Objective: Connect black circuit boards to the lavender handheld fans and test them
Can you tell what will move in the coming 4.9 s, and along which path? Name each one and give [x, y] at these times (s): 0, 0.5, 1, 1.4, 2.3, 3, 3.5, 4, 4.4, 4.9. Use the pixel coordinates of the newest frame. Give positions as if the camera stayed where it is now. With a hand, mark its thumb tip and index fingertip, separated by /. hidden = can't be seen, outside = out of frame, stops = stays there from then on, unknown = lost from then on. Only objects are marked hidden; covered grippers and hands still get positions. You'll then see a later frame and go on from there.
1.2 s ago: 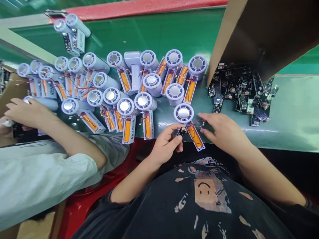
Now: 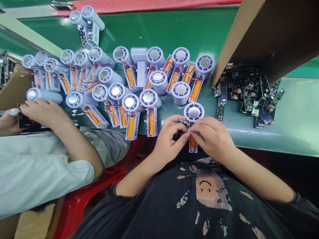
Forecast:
left hand: [188, 133]/[187, 133] [188, 133]/[188, 134] [188, 131]/[187, 128] [185, 131]/[190, 123] [188, 132]/[188, 123] [192, 137]/[193, 136] [189, 130]/[188, 134] [186, 130]/[191, 122] [185, 130]/[193, 124] [187, 130]/[195, 124]
right hand: [191, 130]/[189, 133] [192, 131]/[189, 132] [193, 129]/[191, 131] [193, 125]/[193, 130] [215, 116]/[217, 109] [196, 134]/[194, 138] [195, 134]/[192, 134] [194, 124]/[194, 128] [196, 125]/[194, 129] [198, 125]/[198, 131]

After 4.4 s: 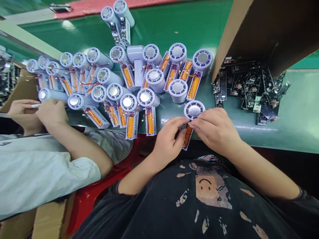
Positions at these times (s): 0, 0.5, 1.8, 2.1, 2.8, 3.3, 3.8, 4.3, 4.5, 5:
black circuit board: [181, 130] [182, 131] [185, 132] [191, 138] [208, 144] [208, 140] [205, 136] [204, 135] stops
left hand: [183, 129]/[190, 122] [184, 129]/[192, 123] [188, 131]/[195, 123] [180, 166]/[195, 117] [193, 129]/[196, 129] [193, 128]/[195, 127] [188, 122]/[189, 124] [188, 122]/[188, 124] [186, 127]/[191, 122] [183, 131]/[192, 125]
right hand: [193, 124]/[192, 127] [195, 123]/[196, 129] [195, 121]/[197, 123] [191, 136]/[201, 137] [202, 145]/[194, 145] [205, 139]/[197, 140] [198, 133]/[203, 141] [197, 128]/[202, 136] stops

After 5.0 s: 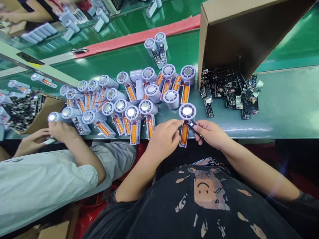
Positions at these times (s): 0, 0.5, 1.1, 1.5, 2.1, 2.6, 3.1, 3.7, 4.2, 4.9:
lavender handheld fan: [186, 121] [187, 120] [188, 121] [189, 122] [189, 122] [191, 124] [192, 123] [193, 124] [191, 125] [314, 90]
black circuit board: [197, 131] [197, 131] [197, 128] [196, 124] [194, 122] [199, 124] [199, 123] [200, 124] [199, 126] outside
left hand: [179, 131]/[186, 125] [182, 136]/[184, 134] [179, 126]/[191, 114] [191, 124]/[189, 117] [191, 124]/[192, 118] [191, 126]/[194, 119] [193, 125]/[194, 120] [193, 125]/[195, 120] [191, 128]/[192, 111] [179, 105]/[174, 90]
right hand: [191, 128]/[195, 133] [192, 127]/[195, 133] [192, 127]/[193, 131] [197, 127]/[195, 124] [196, 124]/[194, 121] [207, 128]/[203, 123] [207, 128]/[204, 123] [210, 129]/[209, 126] [201, 131]/[204, 128] [300, 104]/outside

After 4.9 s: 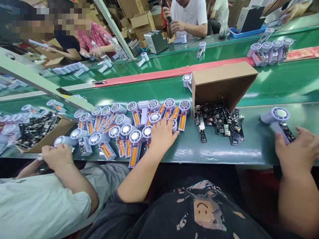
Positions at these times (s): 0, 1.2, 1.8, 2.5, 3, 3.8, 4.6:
lavender handheld fan: [280, 122] [258, 124] stops
black circuit board: [288, 133] [281, 135] [281, 135] [281, 135] [281, 135] hidden hidden
lavender handheld fan: [171, 125] [183, 140] [182, 140] [182, 142] [182, 146] [178, 146] [177, 144]
black circuit board: hidden [193, 175] [193, 164] [193, 154] [180, 158] [151, 160] [153, 160]
left hand: [175, 130]/[172, 118] [190, 174]/[196, 167] [180, 158]/[181, 157] [187, 158]/[192, 158] [177, 160]/[181, 159] [152, 164]/[155, 158] [153, 163]/[155, 158]
right hand: [273, 133]/[292, 125] [206, 172]/[200, 173] [193, 143]/[191, 147] [202, 158]/[200, 161] [183, 153]/[177, 152] [175, 159]/[174, 152] [178, 148]/[178, 150]

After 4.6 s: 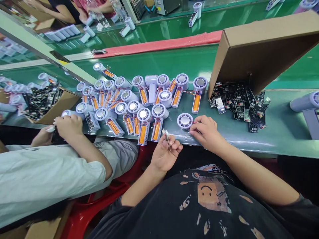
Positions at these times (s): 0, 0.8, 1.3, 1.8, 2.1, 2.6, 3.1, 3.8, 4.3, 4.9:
black circuit board: [167, 140] [183, 134] [176, 134] [182, 135] [178, 133] [177, 139] [178, 141] [178, 140] [185, 144] [183, 143]
left hand: [168, 144]/[168, 139] [187, 131]/[189, 134] [189, 131]/[188, 136] [190, 133]/[188, 136] [185, 135]/[186, 133] [180, 142]/[181, 134] [179, 144]/[186, 134] [179, 142]/[186, 132] [185, 144]/[194, 138] [190, 141]/[192, 139]
right hand: [191, 131]/[190, 133] [193, 131]/[191, 127] [189, 133]/[187, 134] [190, 133]/[189, 135] [191, 134]/[190, 136] [190, 135]/[189, 138] [188, 133]/[189, 141] [196, 140]/[194, 125] [198, 134]/[193, 135] [193, 136]/[193, 138]

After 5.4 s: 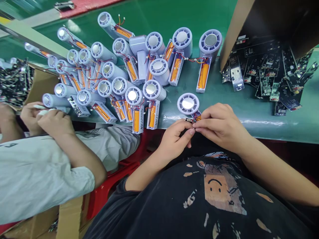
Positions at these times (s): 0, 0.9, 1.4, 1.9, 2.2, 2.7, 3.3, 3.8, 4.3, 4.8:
left hand: [195, 129]/[194, 135] [193, 129]/[193, 133] [189, 130]/[191, 124] [191, 128]/[195, 118] [191, 129]/[196, 117] [193, 131]/[198, 116] [190, 127]/[195, 114] [189, 129]/[194, 119] [193, 126]/[192, 127] [190, 125]/[188, 116]
right hand: [196, 127]/[193, 128] [195, 127]/[193, 129] [199, 122]/[197, 126] [199, 120]/[199, 127] [198, 120]/[201, 128] [200, 121]/[201, 128] [215, 118]/[207, 113] [201, 117]/[191, 108] [195, 123]/[194, 128] [195, 119]/[196, 122]

